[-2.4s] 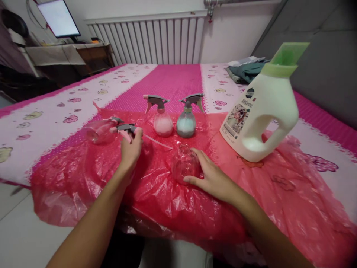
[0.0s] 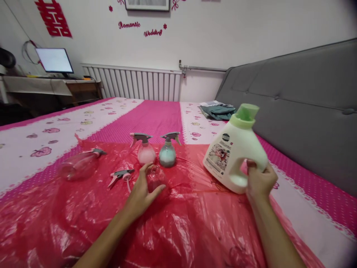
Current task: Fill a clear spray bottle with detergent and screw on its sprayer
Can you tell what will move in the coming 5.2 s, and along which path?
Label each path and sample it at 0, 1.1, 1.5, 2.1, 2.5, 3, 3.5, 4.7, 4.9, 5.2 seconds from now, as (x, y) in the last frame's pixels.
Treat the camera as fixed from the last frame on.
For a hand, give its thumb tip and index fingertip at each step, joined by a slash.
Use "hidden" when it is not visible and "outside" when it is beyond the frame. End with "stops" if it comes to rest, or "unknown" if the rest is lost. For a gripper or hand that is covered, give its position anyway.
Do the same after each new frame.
white detergent jug: (233, 155) (214, 174) (211, 174) (212, 175) (212, 176) (209, 177) stops
translucent detergent cap: (247, 112) (201, 139) (199, 140) (196, 140) (192, 137) (153, 142) (119, 147) (87, 179) (90, 184) (90, 184)
left hand: (162, 183)/(152, 165) (210, 146)/(203, 137) (201, 135)/(196, 139) (197, 149)/(206, 141) (210, 137)/(192, 137) (188, 127)/(172, 141) (111, 144)/(107, 147) (93, 184)/(91, 180) (100, 187)/(95, 186) (82, 192)/(69, 190)
right hand: (246, 158)/(252, 164) (223, 174)/(227, 171) (225, 174)/(227, 173) (223, 174)/(226, 171) (223, 177)/(224, 171) (219, 177)/(223, 172) (219, 175)/(224, 172) (224, 177)/(226, 172) stops

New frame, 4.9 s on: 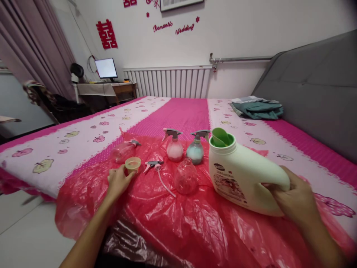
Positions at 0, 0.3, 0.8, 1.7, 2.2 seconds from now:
white detergent jug: (245, 176) (245, 176) (244, 172) (239, 169) (245, 169)
left hand: (138, 169)/(134, 168) (127, 171)/(118, 167) (196, 179)/(184, 154) (195, 184)/(190, 164) (195, 184)/(188, 164)
right hand: (264, 180)/(265, 175) (267, 179)/(264, 174) (268, 175)/(270, 162) (259, 170)/(269, 152) (251, 161)/(261, 145)

